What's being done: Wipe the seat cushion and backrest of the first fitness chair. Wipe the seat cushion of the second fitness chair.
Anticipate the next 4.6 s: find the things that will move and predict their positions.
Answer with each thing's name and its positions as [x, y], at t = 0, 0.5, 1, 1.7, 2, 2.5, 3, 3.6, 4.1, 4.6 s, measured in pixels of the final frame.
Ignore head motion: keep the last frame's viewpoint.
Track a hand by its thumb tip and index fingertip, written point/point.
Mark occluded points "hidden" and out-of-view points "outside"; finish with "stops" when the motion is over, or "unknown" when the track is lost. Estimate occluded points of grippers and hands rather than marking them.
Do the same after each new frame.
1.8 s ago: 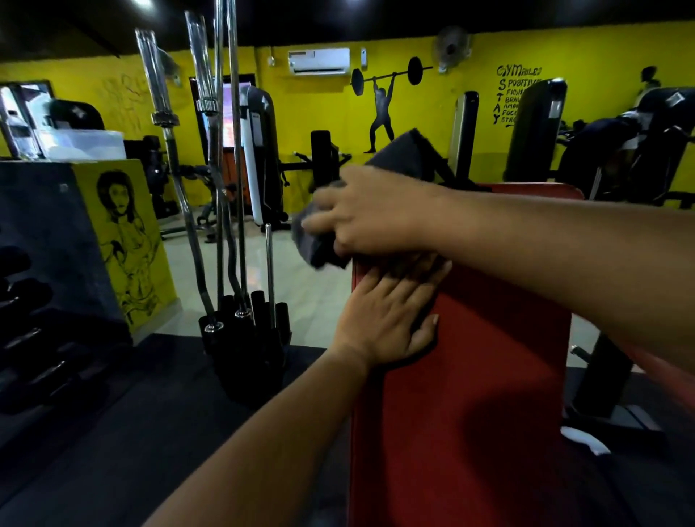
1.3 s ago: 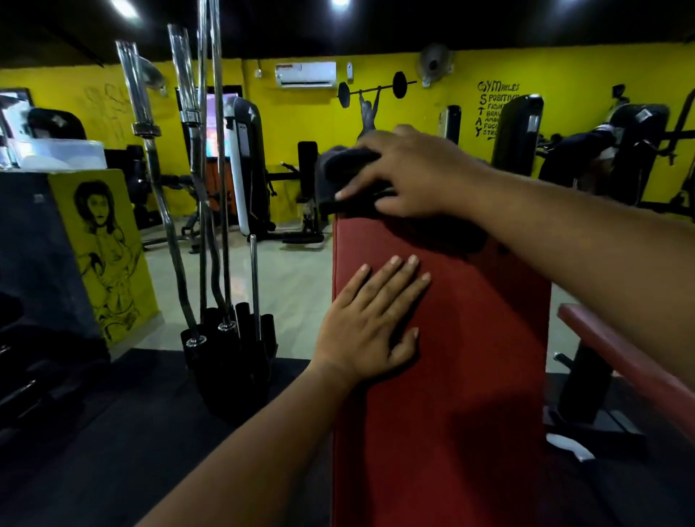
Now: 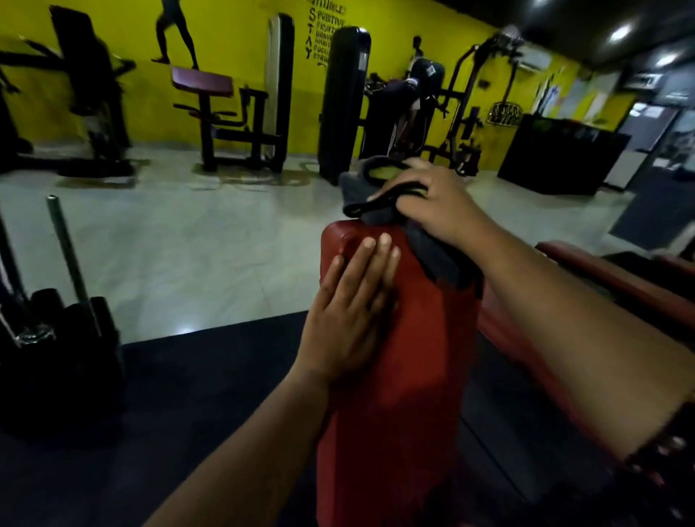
dark grey cloth: [400, 212] [429, 195] [466, 200] [528, 265] [552, 302] outside hidden hidden hidden hidden
left hand: [386, 293]/[385, 248] [373, 315]/[385, 237] [416, 263]/[420, 236] [458, 257]/[471, 222] [452, 269]/[480, 225] outside unknown
right hand: [398, 203]/[377, 198] [426, 219]/[426, 206] [468, 229]/[457, 209] [534, 274]/[524, 265] [566, 323]/[550, 307] outside unknown

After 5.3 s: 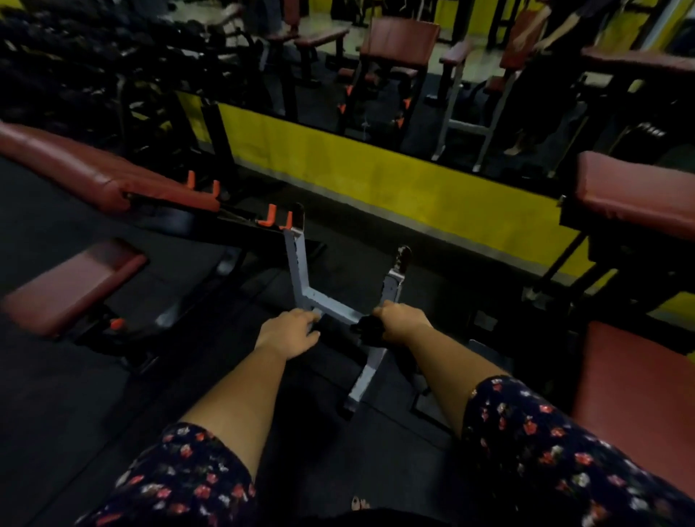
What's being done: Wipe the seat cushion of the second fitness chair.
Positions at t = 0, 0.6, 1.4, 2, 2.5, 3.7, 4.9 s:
dark grey cloth: [371, 330] [290, 301] [51, 304] outside outside outside hidden
left hand: [317, 331]/[317, 314] [238, 319]/[238, 304] outside outside outside outside unknown
right hand: [379, 331]/[371, 314] [297, 298]/[283, 286] [59, 302]/[33, 303] outside outside outside unknown

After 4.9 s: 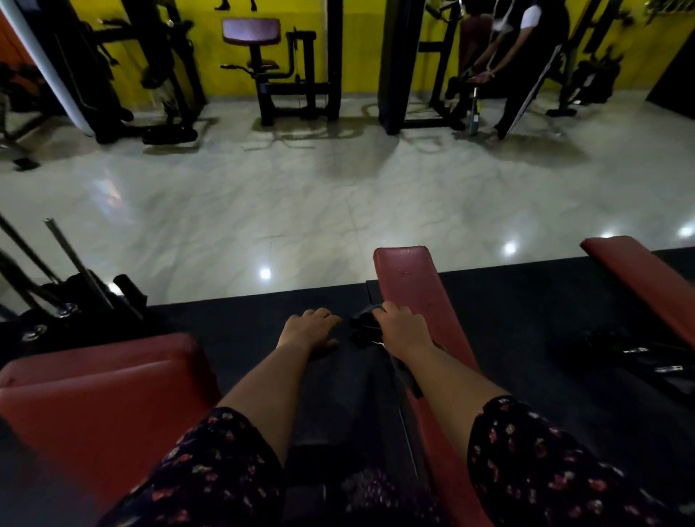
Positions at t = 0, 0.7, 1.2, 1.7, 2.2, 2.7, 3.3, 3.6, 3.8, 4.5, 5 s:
dark grey cloth: [369, 328] [408, 263] [437, 233] [423, 236] [401, 247] [405, 255] [389, 244] [401, 249] [424, 243] [376, 265] [444, 265]
left hand: [337, 339]/[340, 312] [388, 267]/[392, 255] [404, 236]/[413, 226] [383, 231]/[391, 224] [377, 246]/[381, 232] [382, 263]/[382, 245] [383, 266]/[369, 255] [386, 261]/[381, 244] [384, 260]/[393, 249] [392, 244]/[400, 243] [402, 256]/[410, 254]
right hand: [386, 330]/[378, 310] [421, 263]/[416, 252] [449, 235]/[444, 225] [427, 233]/[423, 231] [405, 250]/[405, 244] [396, 264]/[402, 253] [384, 250]/[378, 245] [406, 257]/[395, 254] [422, 250]/[414, 243] [366, 270]/[370, 267] [438, 268]/[439, 261]

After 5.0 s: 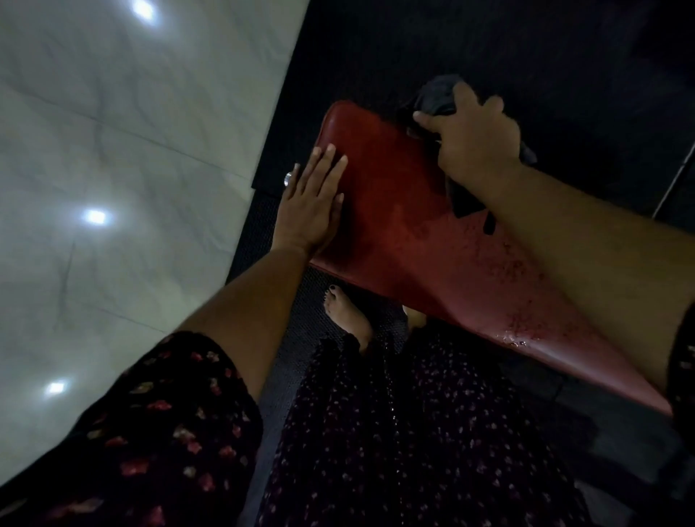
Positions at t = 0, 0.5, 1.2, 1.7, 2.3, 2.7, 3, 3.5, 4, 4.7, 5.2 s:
dark grey cloth: [445, 114] [375, 280] [447, 195] [442, 259] [454, 262] [471, 267] [535, 174] [459, 337] [565, 195] [532, 341] [619, 226]
left hand: [339, 192]/[340, 159] [366, 168]/[369, 135] [364, 172]/[363, 136] [363, 172]/[364, 136] [364, 172]/[364, 137] [366, 171]/[363, 135] [365, 169]/[361, 134] [371, 176]/[365, 134] [468, 223]/[491, 192] [514, 234]/[536, 210] [515, 233]/[533, 199]
right hand: [444, 140]/[416, 109] [378, 327]/[363, 301] [435, 233]/[421, 199] [443, 284]/[423, 264] [437, 300]/[423, 267] [461, 297]/[450, 262] [520, 197]/[517, 161] [440, 380]/[442, 342] [556, 211]/[557, 176] [506, 358]/[516, 327] [590, 248]/[600, 213]

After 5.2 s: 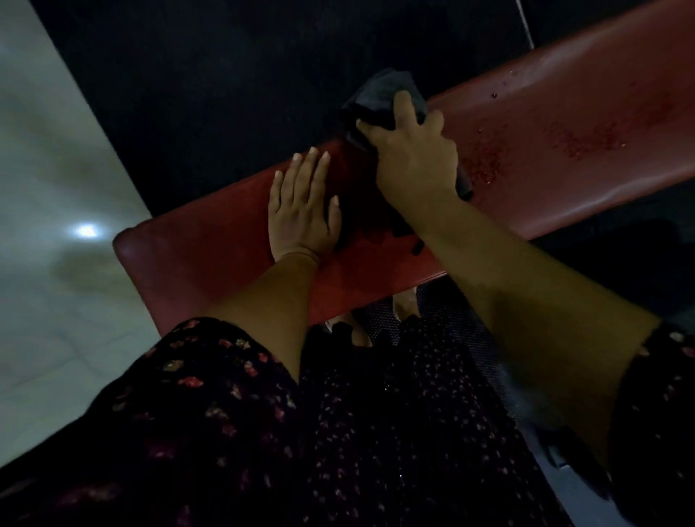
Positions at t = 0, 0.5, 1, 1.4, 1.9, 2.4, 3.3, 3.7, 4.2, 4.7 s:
dark grey cloth: [389, 111] [462, 262] [408, 113] [462, 197] [485, 172] [492, 132] [510, 61] [551, 200] [552, 119] [585, 112]
left hand: [329, 195]/[315, 155] [329, 195]/[325, 159] [332, 196]/[328, 162] [330, 195]/[327, 163] [376, 200]/[378, 168] [417, 187]/[405, 155] [464, 189]/[443, 116] [465, 189]/[443, 118] [469, 187]/[445, 123] [504, 160]/[507, 101]
right hand: [387, 150]/[366, 115] [457, 301]/[440, 268] [410, 151]/[388, 117] [456, 240]/[438, 199] [473, 209]/[455, 169] [483, 176]/[469, 131] [494, 103]/[488, 57] [551, 265]/[541, 237] [549, 156]/[527, 123] [576, 171]/[562, 127]

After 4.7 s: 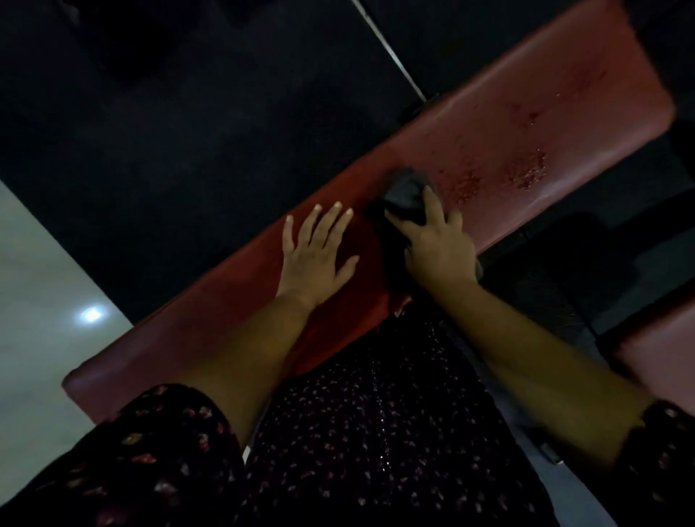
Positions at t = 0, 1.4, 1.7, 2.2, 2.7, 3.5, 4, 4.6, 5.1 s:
dark grey cloth: [406, 204] [491, 253] [506, 223] [423, 110] [542, 239] [451, 99] [538, 223] [486, 60] [577, 178]
left hand: [356, 253]/[346, 206] [384, 244]/[405, 215] [391, 262]/[413, 213] [394, 263]/[414, 215] [389, 255]/[407, 211] [391, 244]/[403, 210] [451, 179]/[457, 154] [454, 175]/[463, 146] [472, 163]/[490, 134]
right hand: [414, 250]/[393, 219] [486, 307]/[475, 265] [477, 262]/[477, 225] [425, 144]/[410, 114] [512, 261]/[530, 229] [438, 134]/[433, 92] [532, 269]/[526, 231] [489, 84]/[472, 57] [570, 228]/[562, 182]

